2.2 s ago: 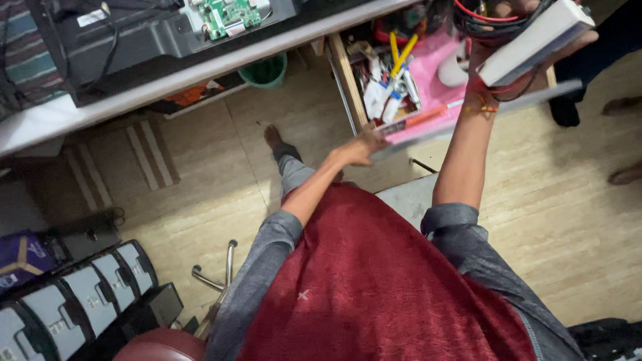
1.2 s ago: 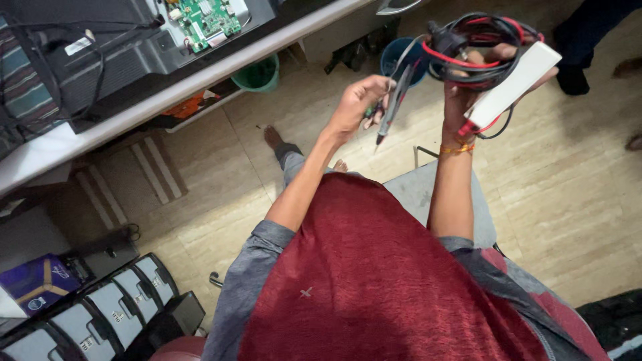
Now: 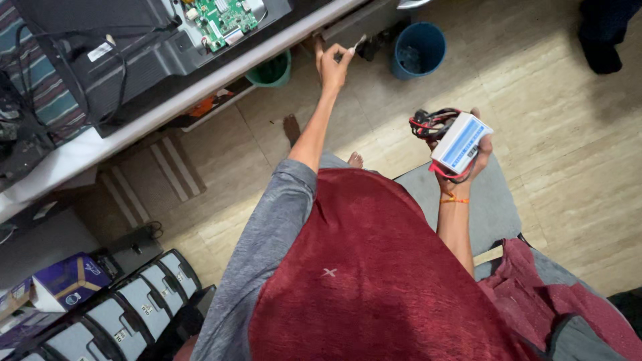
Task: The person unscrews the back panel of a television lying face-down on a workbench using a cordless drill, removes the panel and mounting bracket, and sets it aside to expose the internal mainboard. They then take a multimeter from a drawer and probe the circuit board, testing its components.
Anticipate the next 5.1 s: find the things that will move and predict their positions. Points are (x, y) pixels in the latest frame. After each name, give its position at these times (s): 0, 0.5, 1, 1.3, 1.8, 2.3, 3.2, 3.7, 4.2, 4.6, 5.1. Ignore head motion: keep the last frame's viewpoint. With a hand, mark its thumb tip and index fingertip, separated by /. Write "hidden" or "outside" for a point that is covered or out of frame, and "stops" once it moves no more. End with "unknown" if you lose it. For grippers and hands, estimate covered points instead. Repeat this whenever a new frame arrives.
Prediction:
white tester box with red and black cables: (456, 140) (441, 157) (451, 176) (450, 171) (438, 151) (407, 120) (364, 115) (351, 107) (356, 141) (353, 126) (333, 127)
pink-lined tool drawer: (381, 12) (426, 49) (459, 77) (469, 83) (447, 47) outside stops
small green circuit board with ribbon cable: (341, 55) (357, 85) hidden hidden hidden hidden hidden hidden hidden hidden hidden
left hand: (359, 29)/(349, 36) (370, 50)/(377, 54) unknown
right hand: (497, 129)/(479, 98) (473, 145)/(458, 118) (487, 165)/(471, 140) (481, 159)/(467, 138) (469, 139)/(451, 115) (445, 86)/(396, 79) (385, 136)/(390, 129) (379, 117)/(383, 112) (383, 64)/(380, 57) (363, 130)/(375, 113) (356, 147)/(356, 141)

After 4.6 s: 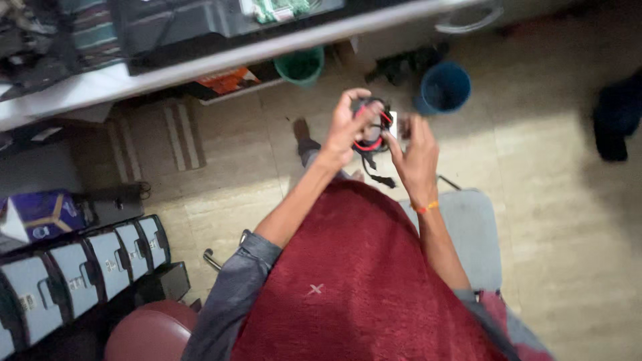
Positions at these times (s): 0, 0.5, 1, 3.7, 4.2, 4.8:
white tester box with red and black cables: (374, 126) (353, 126) (350, 126) outside stops
left hand: (378, 109)/(369, 95) (342, 105)/(330, 99) (345, 116)/(336, 104) outside stops
right hand: (383, 133)/(399, 120) (371, 149)/(373, 144) (386, 135)/(376, 143) unknown

